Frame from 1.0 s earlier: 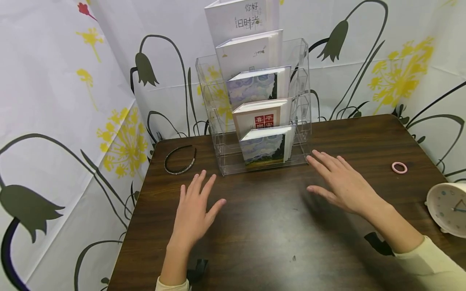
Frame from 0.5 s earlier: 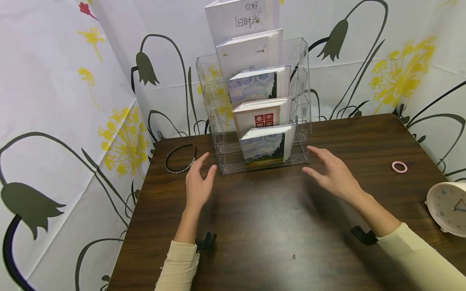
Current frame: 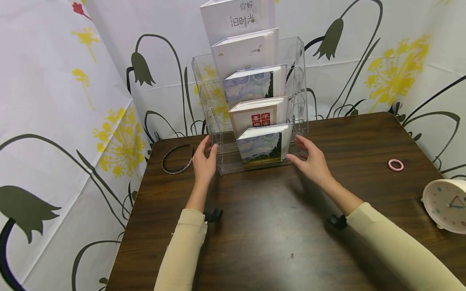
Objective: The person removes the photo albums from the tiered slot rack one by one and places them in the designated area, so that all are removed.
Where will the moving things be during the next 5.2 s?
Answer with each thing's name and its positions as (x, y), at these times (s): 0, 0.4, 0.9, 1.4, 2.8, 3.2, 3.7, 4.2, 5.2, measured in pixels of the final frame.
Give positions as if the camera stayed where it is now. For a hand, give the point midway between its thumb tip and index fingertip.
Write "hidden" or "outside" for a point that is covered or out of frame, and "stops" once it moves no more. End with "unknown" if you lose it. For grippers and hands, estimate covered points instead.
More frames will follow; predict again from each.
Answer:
wheat field painting photo album: (264, 147) (264, 147) (264, 147) (264, 148) (267, 148) (282, 146) (323, 135) (358, 127) (347, 137)
right hand: (282, 147) (275, 142) (272, 143) (270, 144) (275, 145) (287, 145) (325, 139) (356, 139) (344, 147)

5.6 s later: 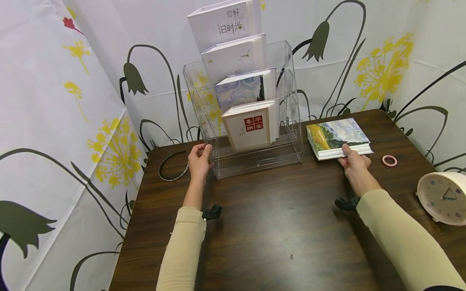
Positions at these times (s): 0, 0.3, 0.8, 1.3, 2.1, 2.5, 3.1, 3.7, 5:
right hand: (336, 146) (336, 149) (337, 152) (334, 156) (333, 159) (331, 154) (291, 126) (265, 120) (260, 126)

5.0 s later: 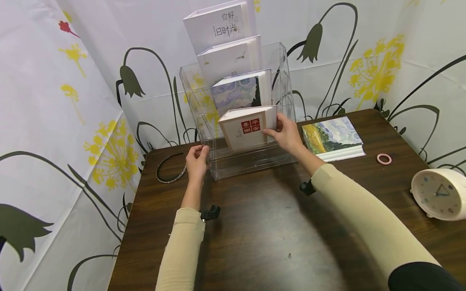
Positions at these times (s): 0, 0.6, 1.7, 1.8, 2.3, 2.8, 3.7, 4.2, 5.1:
beige photo album with red Chinese characters: (248, 129) (248, 130) (296, 126) (310, 129) (350, 159) (355, 171) (354, 173) stops
right hand: (257, 126) (257, 126) (300, 135) (313, 140) (348, 170) (352, 180) (352, 189) (356, 194) (357, 194)

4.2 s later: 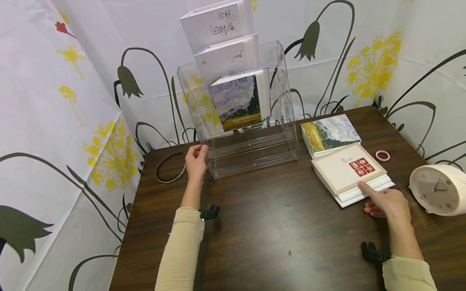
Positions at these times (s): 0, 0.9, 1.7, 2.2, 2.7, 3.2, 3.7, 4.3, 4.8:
right hand: (355, 191) (356, 192) (338, 172) (289, 137) (263, 106) (254, 97) (252, 101) stops

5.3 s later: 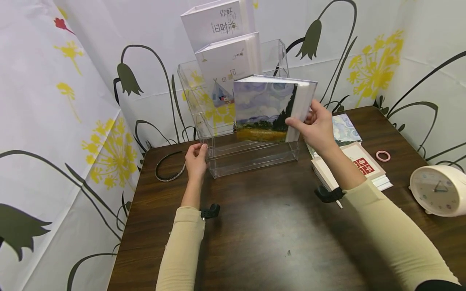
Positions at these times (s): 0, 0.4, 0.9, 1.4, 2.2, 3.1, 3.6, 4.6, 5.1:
wheat field painting photo album: (272, 110) (290, 151) (294, 187) (294, 194) stops
right hand: (281, 112) (299, 148) (297, 180) (296, 185) (301, 185) (302, 186) (303, 186) (290, 132) (285, 122)

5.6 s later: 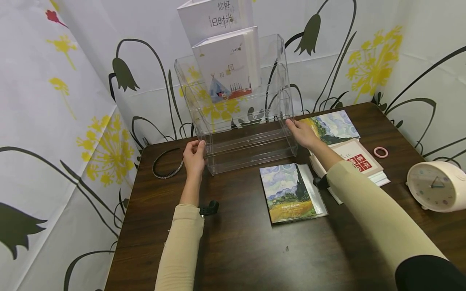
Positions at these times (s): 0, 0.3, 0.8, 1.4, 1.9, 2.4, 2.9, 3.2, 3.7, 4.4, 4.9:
white photo album with tent illustration: (229, 65) (229, 65) (229, 65) (229, 65) (229, 65) (228, 64) (227, 65) (228, 66) (227, 56) (213, 94) (225, 158)
left hand: (194, 141) (195, 141) (195, 142) (185, 133) (185, 99) (199, 72) (203, 68) (204, 70) (202, 64) (185, 98) (198, 150)

